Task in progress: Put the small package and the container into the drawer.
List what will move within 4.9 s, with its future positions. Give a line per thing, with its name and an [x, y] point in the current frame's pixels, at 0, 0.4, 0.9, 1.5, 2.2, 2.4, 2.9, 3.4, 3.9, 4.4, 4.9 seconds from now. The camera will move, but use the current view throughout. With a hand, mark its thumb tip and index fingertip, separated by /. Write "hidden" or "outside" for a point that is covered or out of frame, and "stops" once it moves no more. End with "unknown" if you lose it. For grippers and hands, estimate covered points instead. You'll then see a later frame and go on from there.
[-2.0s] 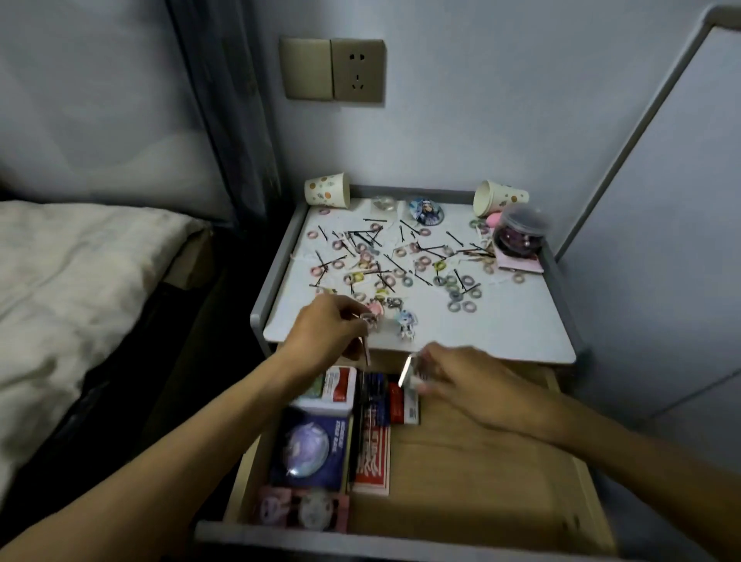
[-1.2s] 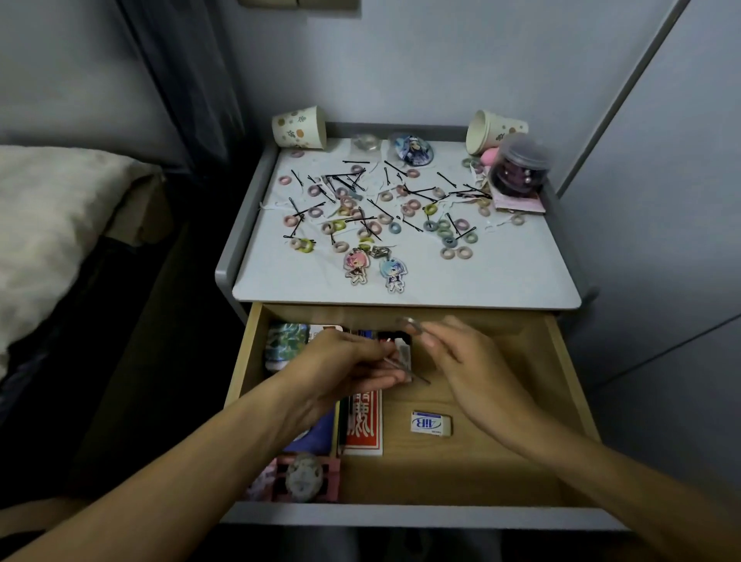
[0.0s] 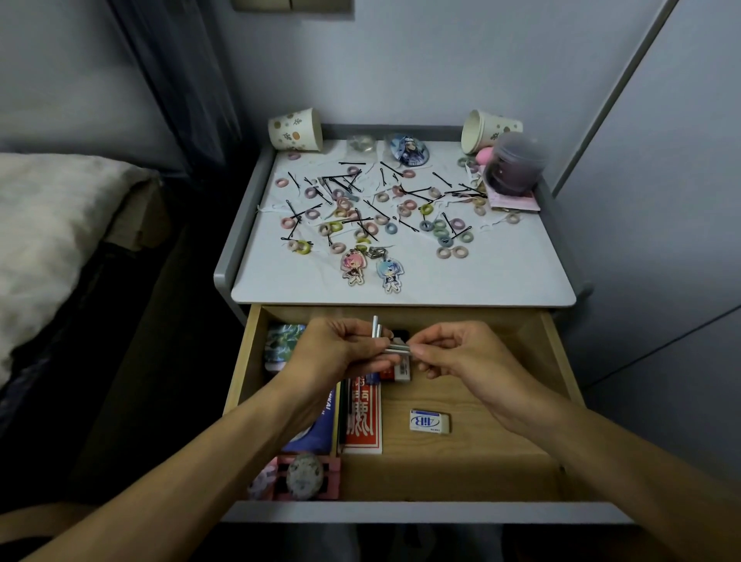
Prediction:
silver hex key: [375, 329] [373, 331] [371, 345] [417, 366] [405, 359] [404, 359] [397, 367] [397, 367] [397, 367] hidden hidden
silver hex key: [397, 349] [391, 354] [380, 373] [418, 365] [406, 358] [405, 359] [398, 367] [398, 367] [398, 367] hidden hidden
white and blue eraser: [428, 422] [428, 422] [428, 422] [428, 422] [428, 422] [428, 422] [428, 422] [430, 367] [421, 346] stops
left hand: [383, 347]/[390, 343] [380, 346]/[382, 353] [377, 349]/[373, 355] [280, 335]/[271, 332] [278, 327]/[271, 324] [278, 326]/[271, 322] [284, 331]/[274, 326] [288, 335]/[277, 332] [289, 333]/[279, 331] [342, 319]/[325, 319] [403, 216]/[405, 221]
right hand: [412, 350]/[407, 348] [407, 360]/[403, 354] [389, 381]/[393, 384] [425, 374]/[430, 378] [412, 358]/[417, 364] [415, 355]/[414, 352] [416, 369]/[414, 365] [429, 379]/[437, 379] [411, 354]/[419, 364] [427, 345]/[434, 346] [491, 212]/[498, 191]

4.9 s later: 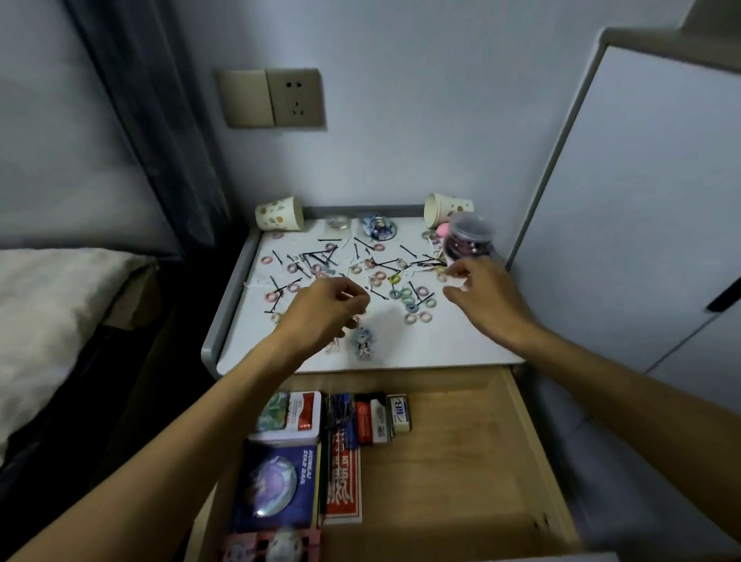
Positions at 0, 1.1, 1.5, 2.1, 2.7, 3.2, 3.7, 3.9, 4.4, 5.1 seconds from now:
round translucent plastic container: [469, 238] [459, 230] [444, 236] [313, 368] [265, 465] [268, 472] stops
round blue anime badge: [379, 228] [383, 227] [378, 203] [265, 328] [225, 367] [243, 390] [252, 396] [249, 417] [260, 463] [260, 464]
left hand: [367, 292]/[370, 295] [383, 229]/[359, 214] [385, 202]/[380, 212] [260, 330]/[279, 335] [218, 368]/[223, 370] [235, 394]/[234, 392] [243, 397]/[239, 395] [217, 363]/[220, 371] [209, 358]/[218, 363] [238, 348]/[246, 350]
right hand: [444, 282]/[450, 264] [441, 238]/[475, 202] [424, 257]/[458, 208] [288, 415]/[319, 319] [249, 515]/[259, 423] [231, 469]/[263, 364] [219, 440]/[237, 351] [223, 463]/[232, 372] [237, 503]/[238, 424] [276, 422]/[284, 362]

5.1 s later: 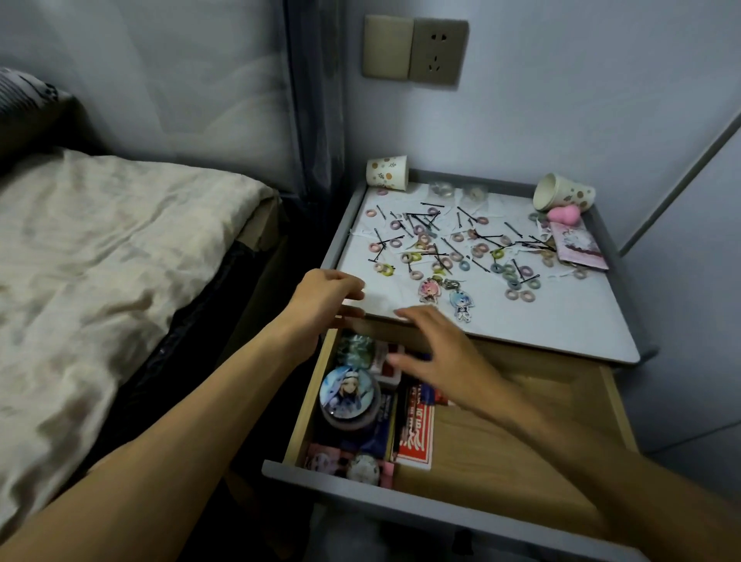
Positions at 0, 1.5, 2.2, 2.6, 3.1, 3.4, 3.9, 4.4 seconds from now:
pink makeup sponge: [564, 214] [574, 214] [553, 181] [470, 255] [467, 263] [487, 295] [509, 315] [567, 297]
small pink package: [578, 245] [580, 242] [571, 228] [492, 303] [486, 323] [500, 337] [516, 346] [561, 315]
left hand: [361, 283]/[364, 287] [570, 210]/[568, 195] [563, 198]/[557, 196] [486, 262]/[478, 256] [479, 277]/[464, 253] [482, 311]/[497, 283] [484, 316]/[488, 281] [473, 302]/[437, 270]
right hand: [386, 357]/[395, 307] [577, 254]/[583, 250] [592, 242]/[583, 213] [502, 331]/[488, 292] [487, 320]/[487, 287] [488, 328]/[487, 283] [509, 305]/[498, 307] [563, 286]/[552, 285]

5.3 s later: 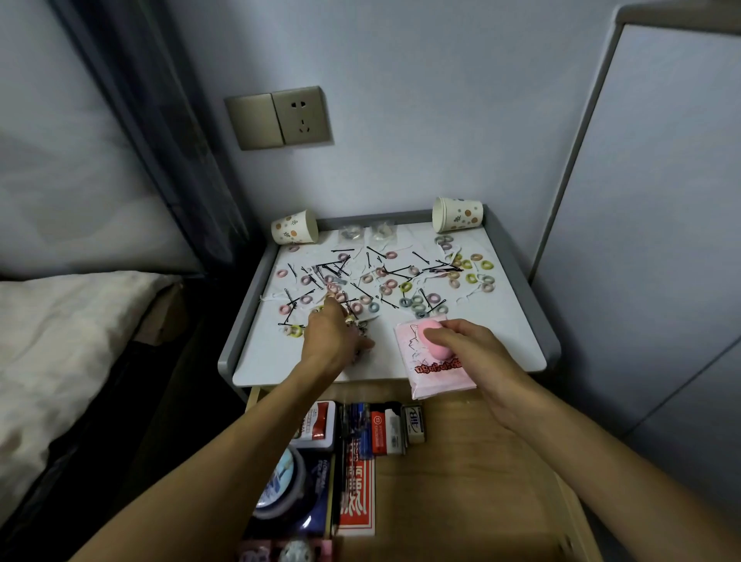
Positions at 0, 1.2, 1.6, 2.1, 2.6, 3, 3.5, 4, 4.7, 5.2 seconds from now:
pink makeup sponge: [434, 340] [461, 416] [480, 431] hidden hidden hidden [486, 403] [491, 407] [499, 413] [499, 413]
small pink package: [435, 360] [467, 433] [484, 445] [471, 437] [479, 432] [486, 438] stops
pink-haired character keychain: hidden [369, 383] [362, 425] hidden hidden hidden [366, 429] [369, 432] [374, 437] [378, 490]
blue-haired character keychain: [360, 342] [387, 382] [378, 422] [390, 424] [388, 421] [387, 419] [386, 423] [387, 419] [391, 432] [393, 488]
left hand: [368, 344]/[342, 316] [400, 380]/[395, 368] [392, 405]/[393, 409] [389, 414]/[395, 404] [390, 410]/[396, 398] [390, 408]/[394, 397] [388, 412]/[392, 402] [375, 403]/[389, 396] [380, 409]/[390, 390] [379, 453]/[383, 438]
right hand: [428, 329]/[425, 326] [450, 418]/[448, 413] [472, 428]/[476, 434] [452, 459]/[447, 416] [464, 451]/[459, 408] [475, 442]/[468, 405] [500, 453]/[491, 404] [440, 444]/[436, 409] [370, 436]/[386, 397] [368, 486]/[380, 474]

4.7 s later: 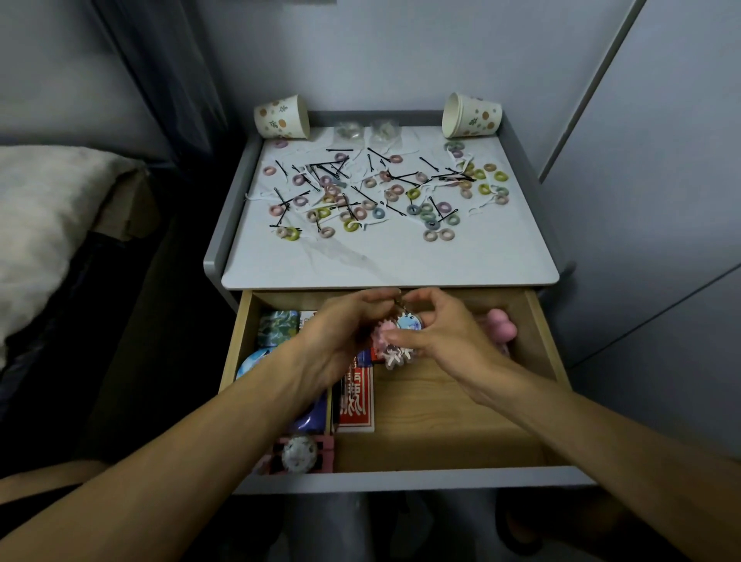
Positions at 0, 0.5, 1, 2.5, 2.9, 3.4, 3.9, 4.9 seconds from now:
pink-haired character keychain: [386, 341] [380, 392] [372, 385] stops
blue-haired character keychain: [406, 335] [398, 390] [392, 389] [397, 386] stops
small clear plastic bag: [348, 131] [348, 131] [348, 131] [348, 131] [348, 131] [348, 131] [357, 171] [389, 313]
small clear plastic bag: [386, 131] [386, 131] [386, 131] [386, 131] [386, 131] [386, 131] [387, 134] [421, 305]
left hand: [391, 314]/[401, 297] [381, 359]/[384, 347] [378, 356]/[384, 349] [376, 328]/[376, 315] [356, 177]/[356, 169] [334, 115]/[338, 106] [344, 121]/[332, 107] [402, 271]/[409, 301]
right hand: [383, 339]/[398, 303] [373, 388]/[384, 378] [387, 380]/[387, 377] [423, 336]/[421, 334] [430, 208]/[421, 206] [390, 119]/[391, 111] [392, 124]/[394, 108] [424, 299]/[414, 279]

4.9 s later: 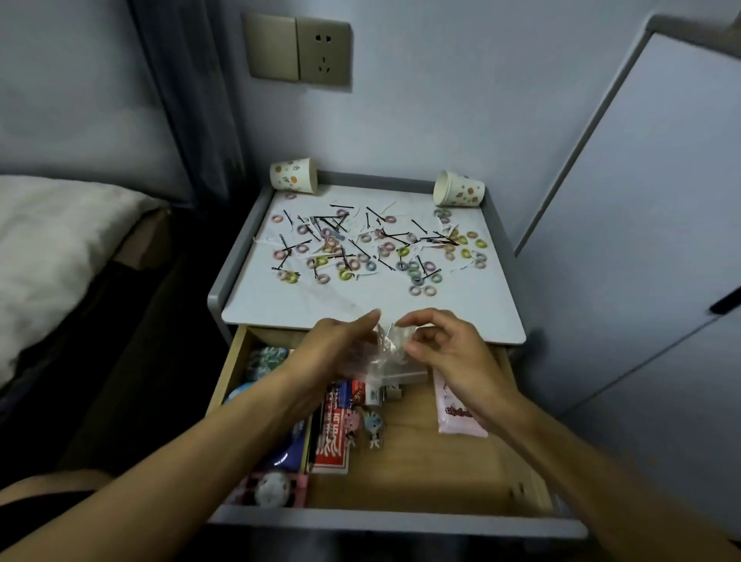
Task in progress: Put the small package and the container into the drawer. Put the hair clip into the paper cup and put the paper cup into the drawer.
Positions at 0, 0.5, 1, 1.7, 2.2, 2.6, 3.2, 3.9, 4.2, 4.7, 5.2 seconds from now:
small clear plastic bag: [370, 359] [363, 378] [357, 384] [360, 391] [373, 394] [413, 383] stops
small clear plastic bag: [399, 355] [383, 376] [424, 400] hidden hidden [416, 394] [416, 394] [416, 394] [416, 394] hidden hidden
patterned paper cup: hidden hidden hidden hidden hidden hidden hidden [449, 185] [449, 185] [453, 189] [434, 162]
left hand: [385, 323]/[389, 350] [373, 359]/[374, 369] [349, 375]/[357, 361] [353, 377]/[362, 366] [364, 373]/[365, 356] [352, 366]/[354, 356] [355, 348]/[358, 345] [395, 213]/[405, 216] [421, 187]/[425, 193] [452, 182]/[447, 186] [415, 142]/[415, 150]
right hand: [403, 349]/[395, 330] [384, 373]/[386, 363] [423, 392]/[420, 387] [392, 371]/[393, 375] [381, 392]/[379, 386] [422, 381]/[414, 369] [420, 378]/[413, 362] [466, 233]/[459, 221] [468, 206]/[469, 172] [454, 206]/[457, 179] [461, 209]/[466, 164]

